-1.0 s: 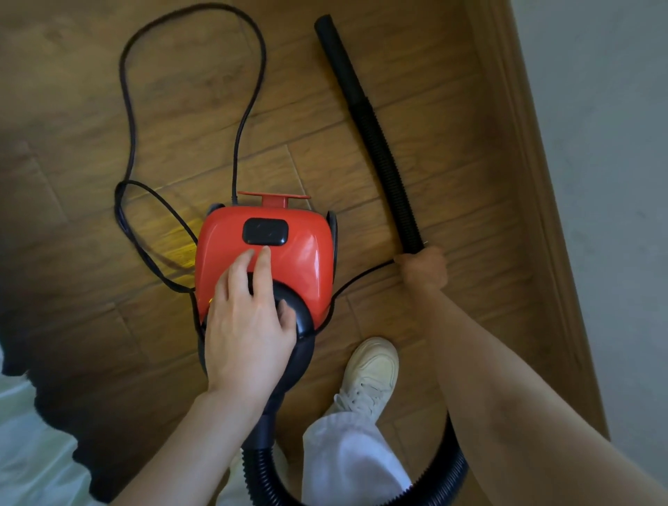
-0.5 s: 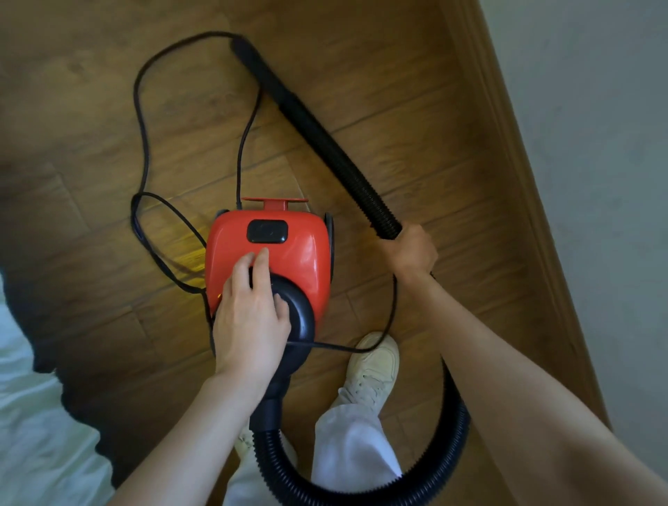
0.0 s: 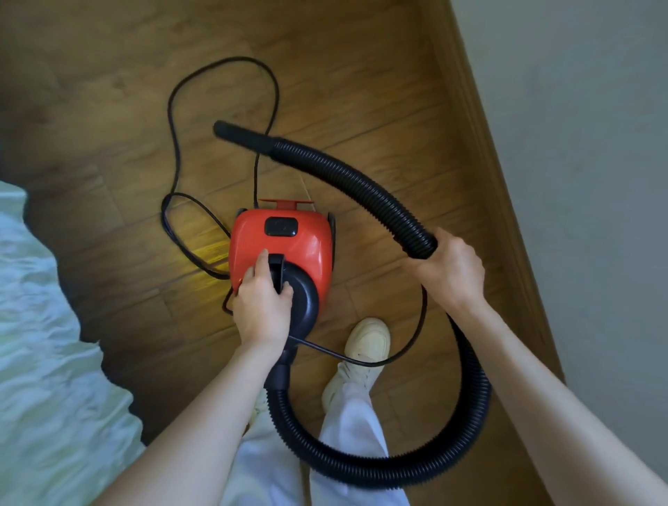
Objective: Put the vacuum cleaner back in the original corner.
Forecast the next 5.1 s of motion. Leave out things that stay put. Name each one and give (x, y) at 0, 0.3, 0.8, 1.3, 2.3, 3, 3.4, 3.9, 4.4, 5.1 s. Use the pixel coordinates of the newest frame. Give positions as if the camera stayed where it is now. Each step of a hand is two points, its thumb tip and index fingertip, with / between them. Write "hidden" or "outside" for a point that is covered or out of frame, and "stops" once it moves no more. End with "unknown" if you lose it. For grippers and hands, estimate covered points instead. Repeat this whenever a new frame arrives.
red and black vacuum cleaner with hose and cord: (282, 267) (279, 273) (158, 321) hidden hidden hidden hidden hidden hidden hidden
left hand: (286, 283)/(261, 248) (284, 277)/(273, 277) (180, 328)/(156, 359) unknown
right hand: (406, 257)/(419, 245) (426, 261)/(440, 236) (456, 353)/(481, 294) unknown

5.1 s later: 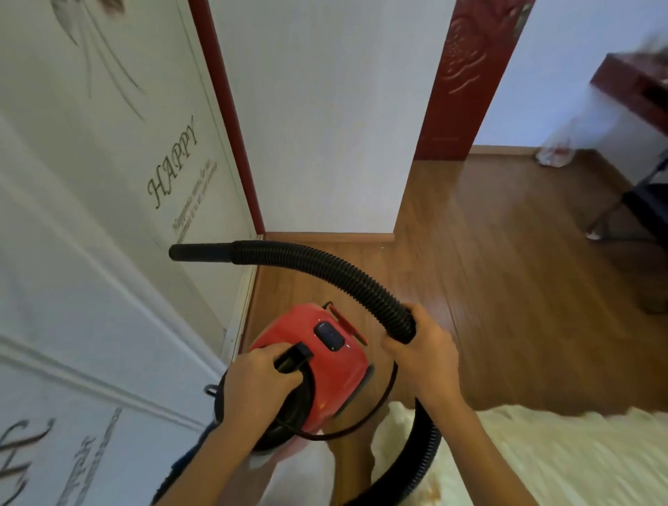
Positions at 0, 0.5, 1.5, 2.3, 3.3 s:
red and black vacuum cleaner with hose and cord: (300, 367) (311, 216) (305, 194) (317, 256) (320, 263)
left hand: (297, 367)/(303, 351) (310, 221)/(314, 213) (307, 195)/(302, 195) (320, 249)/(316, 252) (323, 251)/(317, 256)
right hand: (378, 330)/(391, 304) (375, 200)/(381, 185) (331, 169)/(324, 165) (318, 236)/(313, 235) (327, 247)/(318, 246)

